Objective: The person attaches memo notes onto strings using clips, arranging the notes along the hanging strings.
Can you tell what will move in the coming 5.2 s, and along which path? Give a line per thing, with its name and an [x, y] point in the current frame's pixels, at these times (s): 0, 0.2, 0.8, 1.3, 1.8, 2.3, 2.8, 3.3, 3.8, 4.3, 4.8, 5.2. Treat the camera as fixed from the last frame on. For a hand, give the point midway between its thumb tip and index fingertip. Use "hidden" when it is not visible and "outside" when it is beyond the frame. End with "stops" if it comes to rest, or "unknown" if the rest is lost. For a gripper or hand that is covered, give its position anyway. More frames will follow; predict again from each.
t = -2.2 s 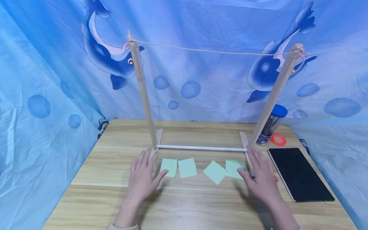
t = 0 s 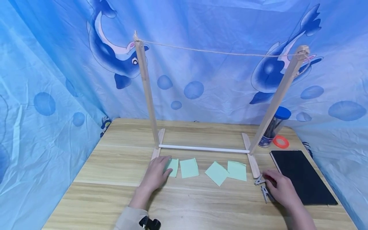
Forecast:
green memo note: [172, 167] [173, 168] [176, 174] [175, 177] [173, 177] [173, 169] [174, 164] [171, 164] [166, 151] [167, 133] [166, 121] [163, 105]
red clothespin: [271, 177] [272, 178] [273, 179] [272, 180] [273, 177] [276, 173] [277, 168] [272, 165] [261, 150] [247, 128] [230, 107] [220, 88]
left hand: [168, 164] [169, 165] [173, 167] [172, 169] [165, 170] [162, 166] [163, 165] [161, 159] [155, 146] [156, 135] [152, 116] [149, 103]
right hand: [262, 177] [262, 179] [264, 176] [263, 180] [265, 178] [269, 174] [270, 168] [266, 166] [257, 153] [244, 130] [230, 106] [220, 86]

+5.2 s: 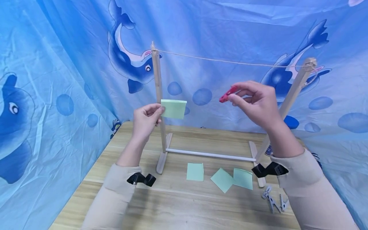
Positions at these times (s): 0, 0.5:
green memo note: [174, 109] [172, 89]
red clothespin: [229, 94] [215, 57]
left hand: [160, 107] [157, 85]
right hand: [229, 92] [216, 51]

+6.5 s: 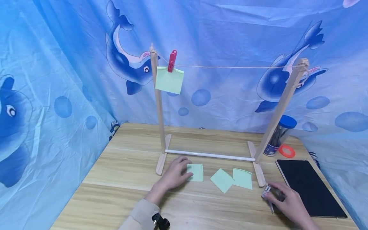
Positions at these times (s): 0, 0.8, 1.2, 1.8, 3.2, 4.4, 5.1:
green memo note: [195, 172] [193, 178] [194, 179] [193, 179] [194, 161] [197, 132] [198, 113]
gray clothespin: [266, 191] [267, 190] [266, 189] [268, 186] [277, 175] [265, 139] [253, 101]
left hand: [189, 170] [192, 173] [192, 175] [189, 175] [186, 161] [186, 133] [188, 116]
right hand: [263, 191] [266, 186] [265, 188] [270, 185] [280, 176] [269, 137] [257, 97]

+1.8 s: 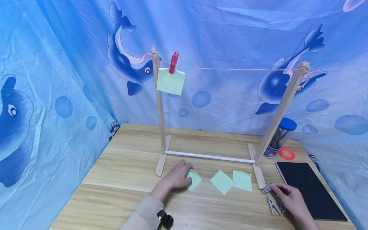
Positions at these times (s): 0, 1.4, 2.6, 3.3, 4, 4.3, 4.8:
green memo note: [193, 180] [194, 162] [198, 133] [199, 114] [205, 97] [203, 93] [202, 90]
gray clothespin: [268, 188] [277, 177] [265, 140] [254, 103] [242, 63] [236, 54] [218, 56]
left hand: [189, 176] [186, 162] [187, 134] [188, 117] [189, 100] [187, 97] [187, 95]
right hand: [270, 187] [280, 178] [270, 139] [258, 99] [244, 56] [235, 48] [215, 45]

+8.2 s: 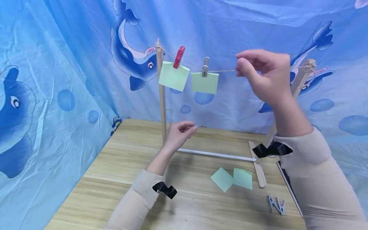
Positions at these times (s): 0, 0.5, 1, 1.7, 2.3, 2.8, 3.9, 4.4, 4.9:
green memo note: [223, 180] [223, 180] [223, 180] [223, 180] [223, 182] [223, 183] [214, 182] [212, 185] [215, 176]
gray clothespin: [273, 204] [273, 204] [273, 204] [273, 204] [273, 204] [276, 200] [277, 200] [281, 194] [280, 188]
left hand: [193, 127] [193, 138] [199, 154] [208, 176] [214, 184] [220, 181] [211, 178] [207, 180] [206, 172]
right hand: [236, 59] [240, 119] [248, 150] [262, 179] [265, 195] [265, 198] [276, 204] [279, 192] [278, 187]

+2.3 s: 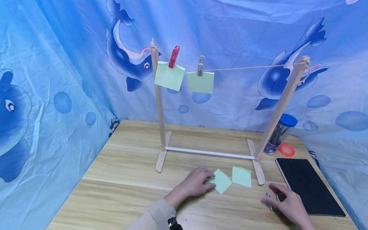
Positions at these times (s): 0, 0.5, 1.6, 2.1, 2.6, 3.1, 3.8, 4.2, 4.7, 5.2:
green memo note: [221, 181] [222, 183] [212, 182] [211, 185] [213, 175] [214, 162] [220, 132] [226, 120] [229, 106] [232, 98]
gray clothespin: [269, 201] [274, 198] [275, 198] [278, 192] [277, 186] [275, 177] [277, 138] [275, 116] [275, 87] [264, 55]
left hand: [213, 183] [218, 180] [210, 178] [206, 179] [205, 172] [204, 158] [208, 127] [213, 115] [215, 100] [218, 91]
right hand: [264, 193] [264, 196] [275, 202] [277, 190] [276, 185] [275, 176] [274, 138] [271, 116] [272, 82] [262, 47]

